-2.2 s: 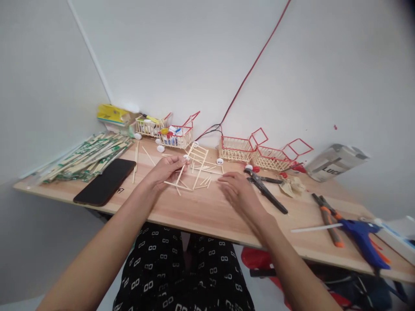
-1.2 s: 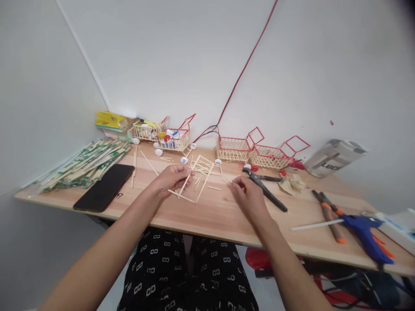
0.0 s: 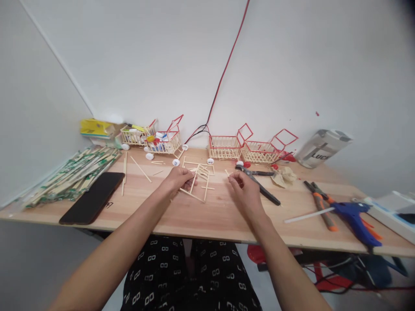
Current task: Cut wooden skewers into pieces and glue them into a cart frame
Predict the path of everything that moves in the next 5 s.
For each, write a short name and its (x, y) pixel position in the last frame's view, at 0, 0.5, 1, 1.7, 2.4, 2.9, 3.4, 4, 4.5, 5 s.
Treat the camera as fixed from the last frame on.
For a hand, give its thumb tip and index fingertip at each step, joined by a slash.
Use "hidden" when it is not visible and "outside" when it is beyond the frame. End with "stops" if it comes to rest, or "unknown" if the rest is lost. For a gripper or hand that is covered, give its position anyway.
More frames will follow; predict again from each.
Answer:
wooden skewer cart frame: (196, 182) (198, 183) (202, 186) (199, 193) stops
blue hot glue gun: (354, 217) (354, 217) (354, 217) (354, 217) (352, 212) (378, 216) (366, 196) (258, 197) (254, 196) (253, 196)
short wooden skewer piece: (227, 174) (227, 174) (227, 174) (211, 175) (209, 177) (208, 178) (212, 178) (213, 182) stops
left hand: (199, 173)/(196, 179) (198, 178)/(193, 179) (197, 173)/(195, 173) (216, 176)/(213, 177) (211, 174)/(211, 179) (211, 175)/(212, 177) (215, 181)/(216, 187) (216, 183)/(217, 189) stops
right hand: (231, 178)/(230, 181) (231, 178)/(230, 181) (229, 178)/(229, 181) (230, 182)/(226, 182) (344, 217)/(354, 223) (361, 221)/(393, 240) (346, 193)/(339, 197) (250, 205)/(248, 211) (245, 205)/(246, 214) (246, 205)/(249, 216)

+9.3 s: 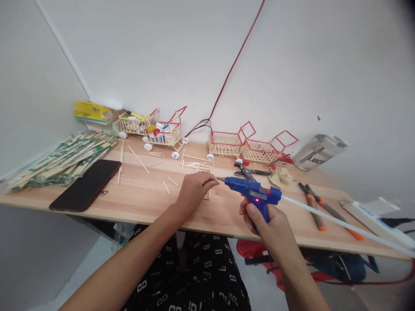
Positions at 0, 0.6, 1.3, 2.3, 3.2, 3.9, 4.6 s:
wooden skewer cart frame: (204, 189) (204, 189) (204, 189) (204, 189) (204, 189) (205, 179) (219, 173)
blue hot glue gun: (254, 194) (269, 193) (365, 207) (341, 214) stops
short wooden skewer piece: (217, 179) (213, 177) (211, 169) (211, 170) (227, 167) (225, 168) (214, 172)
left hand: (218, 182)/(218, 185) (216, 181)/(215, 184) (212, 172)/(216, 170) (216, 171)/(211, 172) (202, 170)/(198, 167) (193, 176)/(193, 178) (207, 175)/(202, 172)
right hand: (245, 201)/(242, 211) (258, 201)/(253, 207) (347, 208)/(357, 210) (342, 207)/(341, 209) (226, 169)/(225, 174) (226, 171)/(224, 176) (222, 176)/(219, 178)

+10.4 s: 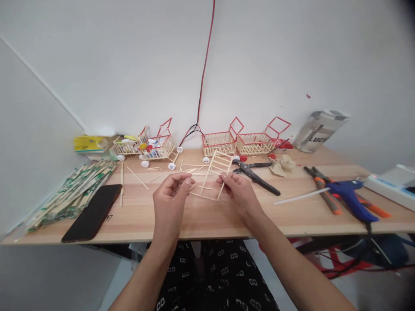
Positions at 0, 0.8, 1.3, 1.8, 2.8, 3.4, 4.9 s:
wooden skewer cart frame: (215, 176) (216, 173) (217, 174) (216, 174) (215, 175) (215, 174) (201, 175)
left hand: (193, 180)/(191, 178) (202, 174)/(206, 170) (205, 174)/(209, 174) (207, 174)/(207, 175) (203, 173)/(205, 174) (204, 174)/(205, 175) (190, 175)/(193, 177)
right hand: (222, 173)/(220, 180) (221, 175)/(220, 181) (220, 176)/(219, 183) (218, 177)/(219, 184) (222, 175)/(216, 182) (219, 178)/(216, 183) (203, 184)/(202, 178)

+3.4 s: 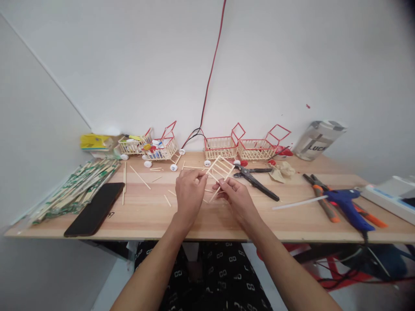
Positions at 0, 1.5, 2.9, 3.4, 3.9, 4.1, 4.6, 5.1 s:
wooden skewer cart frame: (217, 177) (203, 177) (180, 169) (171, 165) (170, 166) (171, 166) stops
left hand: (205, 176)/(207, 177) (192, 177)/(195, 179) (169, 170)/(172, 168) (162, 168)/(164, 167) (161, 169)/(164, 168) stops
right hand: (220, 181)/(217, 186) (204, 186)/(203, 180) (207, 181)/(208, 187) (213, 174)/(214, 178) (208, 171)/(209, 175) (208, 172)/(209, 174) (209, 172)/(209, 175) (209, 190)/(210, 193)

